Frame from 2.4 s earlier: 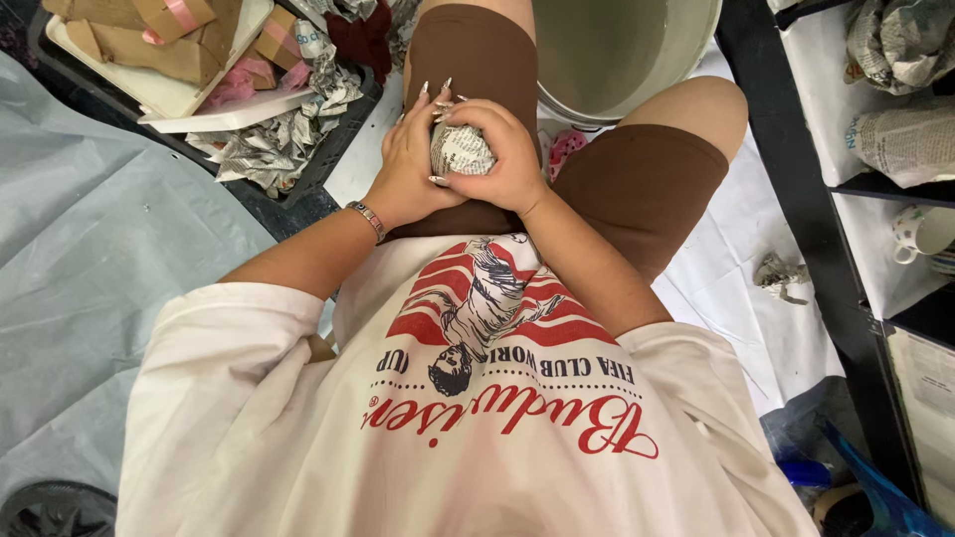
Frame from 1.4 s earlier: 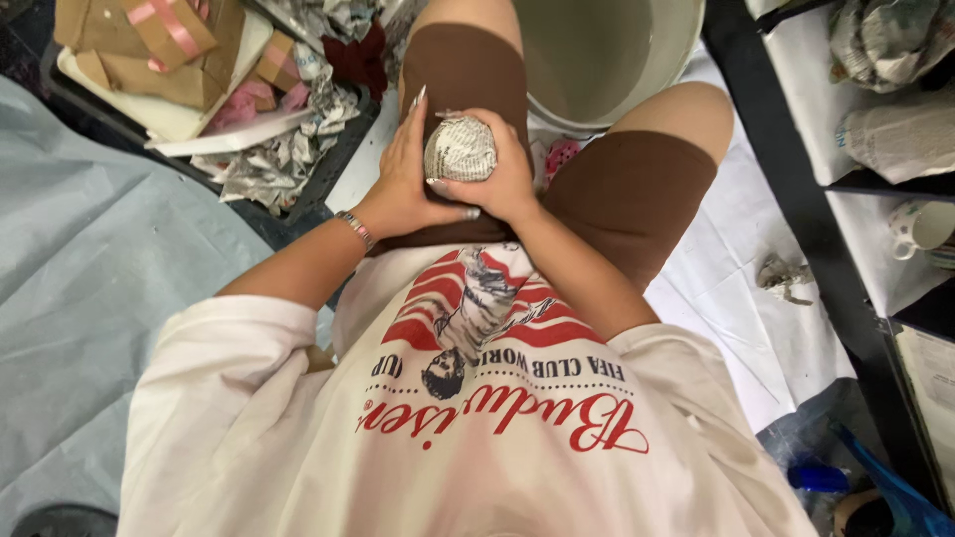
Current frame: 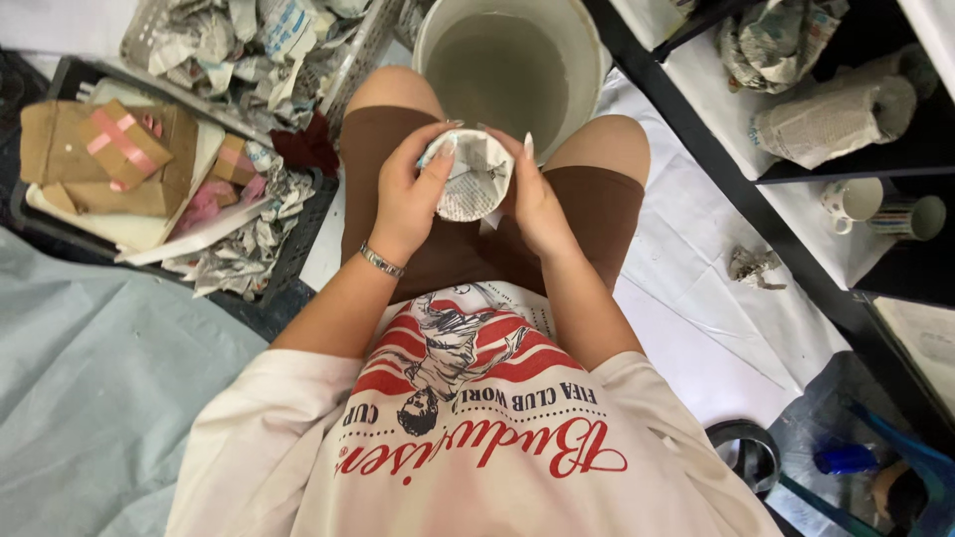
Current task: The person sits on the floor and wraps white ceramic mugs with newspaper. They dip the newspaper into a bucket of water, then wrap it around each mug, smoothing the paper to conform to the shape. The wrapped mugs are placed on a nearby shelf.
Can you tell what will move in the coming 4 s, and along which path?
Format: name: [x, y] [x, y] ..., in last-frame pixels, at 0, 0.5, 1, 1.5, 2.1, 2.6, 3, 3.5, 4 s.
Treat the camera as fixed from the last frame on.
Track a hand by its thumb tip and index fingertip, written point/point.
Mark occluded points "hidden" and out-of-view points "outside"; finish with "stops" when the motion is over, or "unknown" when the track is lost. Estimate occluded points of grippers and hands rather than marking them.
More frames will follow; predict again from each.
newspaper-wrapped mug: [467, 175] [488, 176] [726, 203] [916, 53] hidden hidden hidden hidden hidden
left hand: [450, 150]/[454, 127] [481, 175]/[466, 128] [461, 185]/[454, 137] [462, 186]/[459, 153] [463, 179]/[458, 150] [465, 178]/[464, 146] [457, 184]/[454, 175] [447, 189]/[440, 184] [455, 177]/[453, 169]
right hand: [525, 152]/[486, 148] [530, 148]/[489, 140] [791, 208]/[756, 184] outside outside outside [708, 146]/[716, 133] [601, 189]/[618, 160] [614, 186]/[632, 158]

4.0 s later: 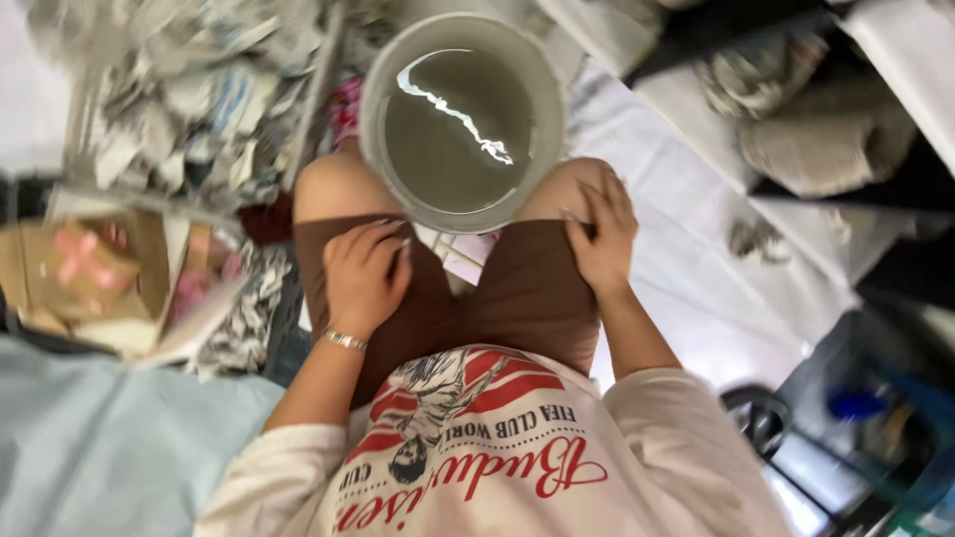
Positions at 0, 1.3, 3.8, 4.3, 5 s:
newspaper sheet with blue headline: hidden hidden [181, 136] [331, 257] [414, 330]
left hand: [404, 249]/[399, 243] [284, 192]/[283, 174] [112, 120]/[138, 122] [194, 351]/[220, 327] [317, 326]/[306, 306]
right hand: [570, 215]/[583, 185] [572, 219]/[581, 193] [579, 191]/[595, 164] [469, 268]/[461, 186] [522, 249]/[506, 234]

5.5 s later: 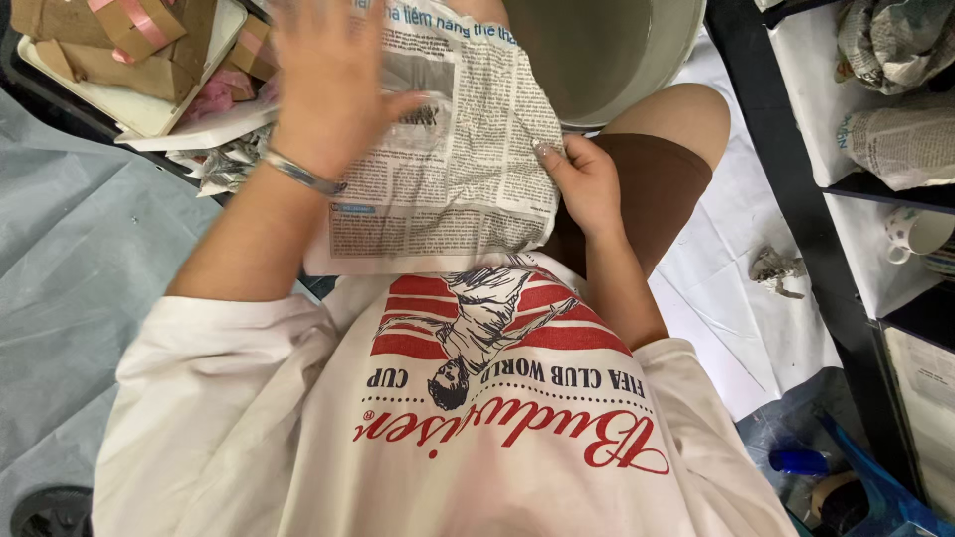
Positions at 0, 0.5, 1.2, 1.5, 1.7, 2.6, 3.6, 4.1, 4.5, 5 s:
newspaper sheet with blue headline: [440, 146] [451, 132] [493, 121] [485, 65] [485, 41] [494, 65] [577, 231] [541, 92] [514, 152] [527, 125]
left hand: [418, 100]/outside [491, 159]/[488, 86] [474, 158]/[489, 88] [439, 112]/[408, 25] [458, 129]/[424, 38] [450, 118]/[424, 35] [495, 147]/[499, 16] [450, 89]/[468, 123] [488, 137]/[519, 182] [516, 194]/[539, 197]
right hand: [544, 152]/[538, 151] [545, 136]/[550, 117] [534, 9]/outside outside [604, 55]/[596, 48] [563, 131]/[553, 144] [634, 164]/[644, 115] [852, 174]/[849, 133] [551, 230]/[592, 158] [541, 224]/[575, 157]

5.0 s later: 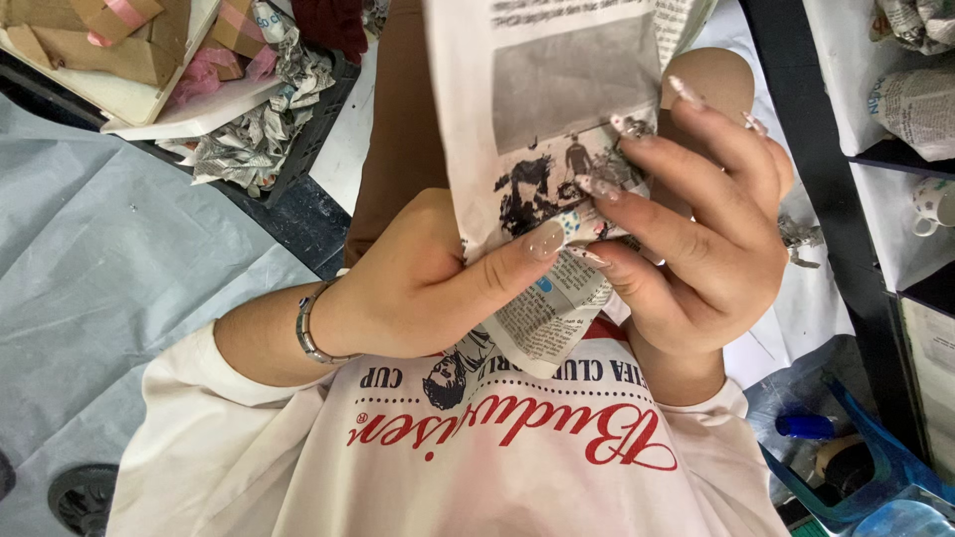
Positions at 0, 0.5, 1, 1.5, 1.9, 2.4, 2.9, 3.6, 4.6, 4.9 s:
newspaper sheet with blue headline: [555, 164] [575, 145] [550, 151] [516, 97] [499, 98] [487, 123] [495, 94] [504, 118] [490, 118] [497, 124]
left hand: [547, 249]/[569, 240] [563, 243]/[568, 247] [546, 223]/[527, 247] [496, 153]/[501, 205] [500, 176]/[494, 212] [514, 199]/[518, 195] [494, 195]/[515, 171] [493, 186]/[521, 189] [505, 199]/[537, 154] [506, 247]/[542, 196]
right hand: [571, 264]/[607, 194] [592, 256]/[616, 202] [582, 220]/[594, 187] [534, 170]/[550, 128] [537, 164]/[547, 139] [556, 146]/[554, 141] [537, 196]/[549, 143] [544, 192]/[561, 156] [605, 162]/[605, 139] [597, 244]/[616, 181]

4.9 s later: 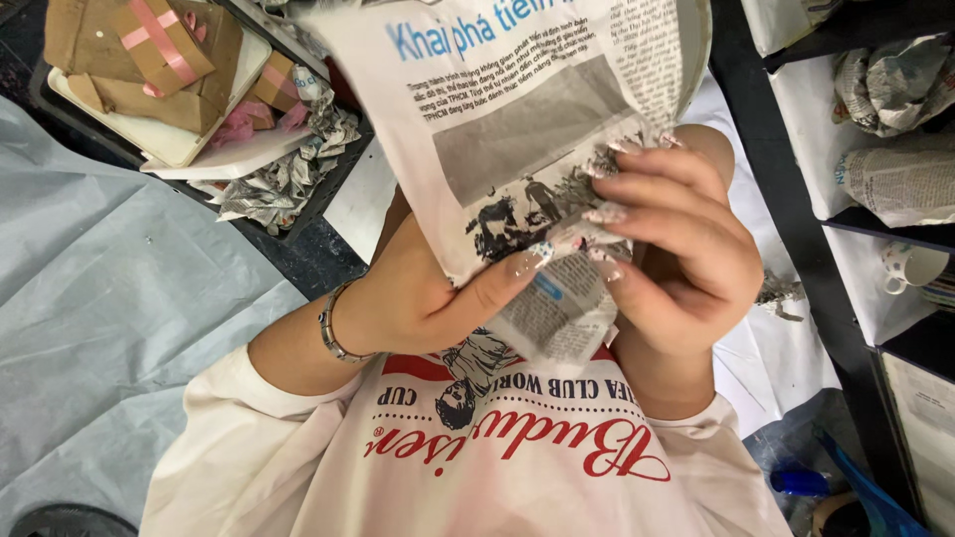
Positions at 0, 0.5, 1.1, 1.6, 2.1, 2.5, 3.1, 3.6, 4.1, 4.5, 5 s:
newspaper sheet with blue headline: [522, 164] [520, 177] [522, 187] [517, 189] [521, 176] [532, 163] [497, 148] [488, 163] [468, 27] [96, 53] [359, 75]
left hand: [526, 263]/[556, 223] [531, 281]/[563, 254] [528, 281]/[556, 249] [543, 293]/[566, 239] [551, 333]/[573, 281] [554, 302]/[576, 258] [537, 259]/[549, 214] [510, 221]/[516, 175] [415, 184]/[423, 154] [34, 146]/[38, 114] [417, 182]/[427, 126]
right hand: [600, 266]/[617, 214] [594, 281]/[615, 237] [587, 267]/[611, 229] [583, 275]/[605, 232] [589, 299]/[605, 251] [592, 267]/[603, 241] [569, 211]/[572, 204] [538, 170]/[539, 164] [765, 90]/[722, 115] [513, 39]/[496, 19] [721, 94]/[632, 64]

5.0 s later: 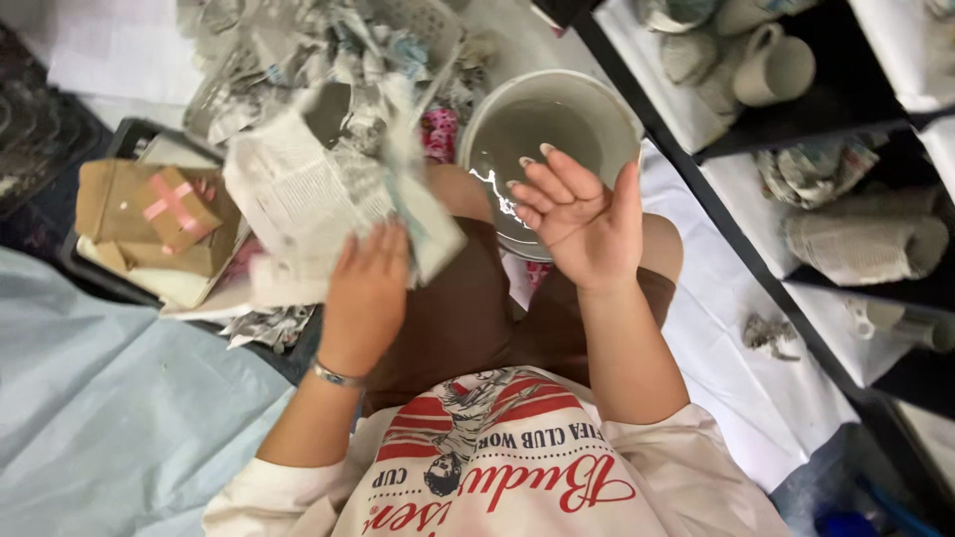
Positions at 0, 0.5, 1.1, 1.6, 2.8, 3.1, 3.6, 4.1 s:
newspaper sheet with blue headline: [336, 194] [447, 221] [445, 219] [441, 221] [452, 212] [444, 187] [405, 217] [418, 228]
white ceramic mug: [774, 69] [774, 69] [774, 69] [774, 69] [555, 211] [460, 223] [439, 241] [442, 240]
left hand: [393, 272]/[396, 225] [446, 309]/[468, 262] [444, 308]/[459, 259] [436, 310]/[451, 257] [415, 289]/[438, 279] [403, 273]/[415, 249] [437, 310]/[430, 296] [410, 311]/[396, 234]
right hand: [632, 171]/[553, 159] [655, 207]/[628, 213] [711, 153]/[711, 145] [688, 136]/[710, 113] [567, 253]/[573, 224] [481, 267]/[473, 260] [469, 267]/[461, 269] [465, 267]/[451, 279]

